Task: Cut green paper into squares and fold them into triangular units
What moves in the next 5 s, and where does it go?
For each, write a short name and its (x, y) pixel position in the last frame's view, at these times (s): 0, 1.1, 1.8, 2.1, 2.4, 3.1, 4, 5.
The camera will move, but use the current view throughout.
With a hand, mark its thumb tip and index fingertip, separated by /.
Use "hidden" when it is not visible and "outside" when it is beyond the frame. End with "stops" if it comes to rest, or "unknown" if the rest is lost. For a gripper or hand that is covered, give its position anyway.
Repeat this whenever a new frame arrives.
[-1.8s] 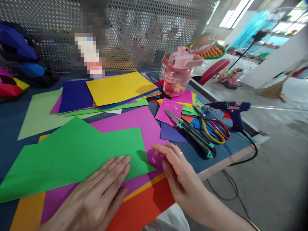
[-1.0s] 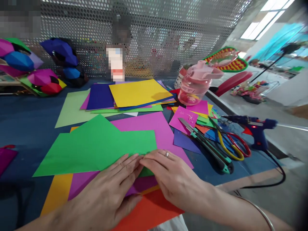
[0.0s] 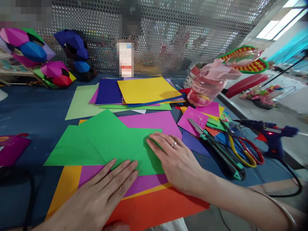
left hand: (127, 214)/(139, 177) (126, 212)/(140, 177) (123, 210)/(135, 179) (123, 209)/(139, 183) (123, 214)/(135, 183) (109, 207)/(118, 180) (134, 190)/(142, 177) (124, 187)/(140, 178)
right hand: (163, 159)/(147, 142) (144, 148)/(146, 148) (147, 145)/(146, 147) (146, 144)/(146, 146) (147, 145)/(146, 147) (144, 145)/(146, 146) (149, 191)/(141, 171) (154, 198)/(148, 186)

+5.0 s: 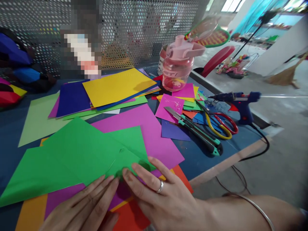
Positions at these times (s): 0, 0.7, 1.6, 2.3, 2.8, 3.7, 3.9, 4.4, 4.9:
green paper strip with diagonal folds: (94, 153) (91, 154) (91, 155) (87, 154) (63, 127) outside outside outside outside
left hand: (104, 204)/(118, 188) (109, 206)/(119, 186) (104, 209)/(117, 190) (103, 203)/(116, 187) unknown
right hand: (137, 204)/(131, 192) (135, 208)/(123, 184) (172, 187)/(155, 170) (118, 166)/(111, 140) (104, 140)/(116, 141) (96, 148)/(107, 140) (98, 139)/(111, 140) (95, 148)/(111, 148) (101, 136)/(112, 139)

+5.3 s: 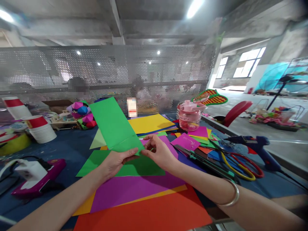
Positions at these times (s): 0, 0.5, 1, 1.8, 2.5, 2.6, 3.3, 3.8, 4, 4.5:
green paper strip with diagonal folds: (115, 128) (132, 159) (131, 161) (128, 163) (136, 160) (141, 158) (139, 160) (145, 166) (141, 166) (132, 170)
left hand: (139, 149)/(138, 150) (137, 153)/(132, 145) (140, 182)/(136, 183) (139, 180)/(133, 178) (135, 185)/(144, 189) (130, 190)/(147, 192) (106, 170)/(117, 173) (105, 168)/(120, 166) (103, 156)/(119, 151) (132, 196)/(150, 178)
right hand: (140, 151)/(144, 141) (146, 151)/(146, 142) (157, 192)/(155, 187) (155, 189)/(161, 192) (163, 190)/(158, 194) (165, 196)/(156, 203) (172, 180)/(166, 182) (184, 162)/(172, 158) (176, 173)/(169, 169) (159, 188)/(157, 188)

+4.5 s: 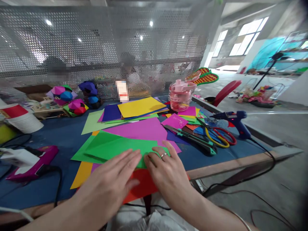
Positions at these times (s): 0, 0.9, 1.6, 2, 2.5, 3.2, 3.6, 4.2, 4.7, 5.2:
green paper strip with diagonal folds: (123, 149) (133, 153) (132, 141) (132, 141) (130, 142) (128, 141) (129, 141) (129, 142) (132, 142) (132, 142)
left hand: (123, 169)/(139, 153) (131, 174)/(143, 169) (145, 155)/(140, 162) (140, 153)/(134, 159) (140, 158)/(133, 163) (142, 157)/(135, 157) (135, 160)/(152, 157) (142, 166)/(150, 160) (144, 166)/(150, 160) (143, 169)/(151, 155)
right hand: (149, 161)/(147, 161) (156, 172)/(154, 170) (161, 159)/(162, 161) (164, 155)/(165, 160) (161, 155)/(164, 163) (161, 158)/(165, 165) (162, 158)/(165, 165) (161, 157)/(165, 164) (163, 161)/(165, 161) (166, 159)/(166, 165)

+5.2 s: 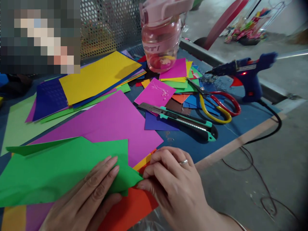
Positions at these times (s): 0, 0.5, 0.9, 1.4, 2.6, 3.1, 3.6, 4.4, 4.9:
green paper strip with diagonal folds: (73, 167) (73, 164) (74, 162) (75, 162) (72, 162) (76, 164) (75, 164) (80, 165) (78, 167)
left hand: (111, 192)/(119, 171) (101, 194)/(130, 184) (103, 192)/(131, 182) (106, 194)/(131, 182) (116, 202)/(132, 182) (118, 204)/(133, 182) (124, 212)/(132, 178) (93, 222)/(106, 188) outside/(84, 208)

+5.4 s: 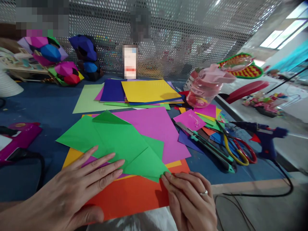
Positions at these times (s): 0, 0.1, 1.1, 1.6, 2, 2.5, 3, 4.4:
green paper strip with diagonal folds: (126, 145) (127, 144) (131, 133) (115, 86) (120, 103) (117, 105) (118, 152) (101, 147)
scissors with red and yellow handles: (234, 145) (234, 145) (234, 145) (234, 145) (234, 145) (234, 145) (234, 145) (241, 139)
left hand: (109, 216)/(124, 171) (109, 217)/(125, 171) (118, 160)/(112, 174) (135, 116)/(134, 112) (141, 130)/(131, 129) (141, 135)/(130, 132) (138, 147)/(141, 148) (141, 154)/(150, 144)
right hand: (172, 187)/(162, 180) (172, 186)/(162, 180) (153, 144)/(168, 153) (144, 123)/(147, 111) (151, 122)/(159, 128) (151, 122)/(159, 128) (150, 132)/(146, 136) (219, 132)/(216, 130)

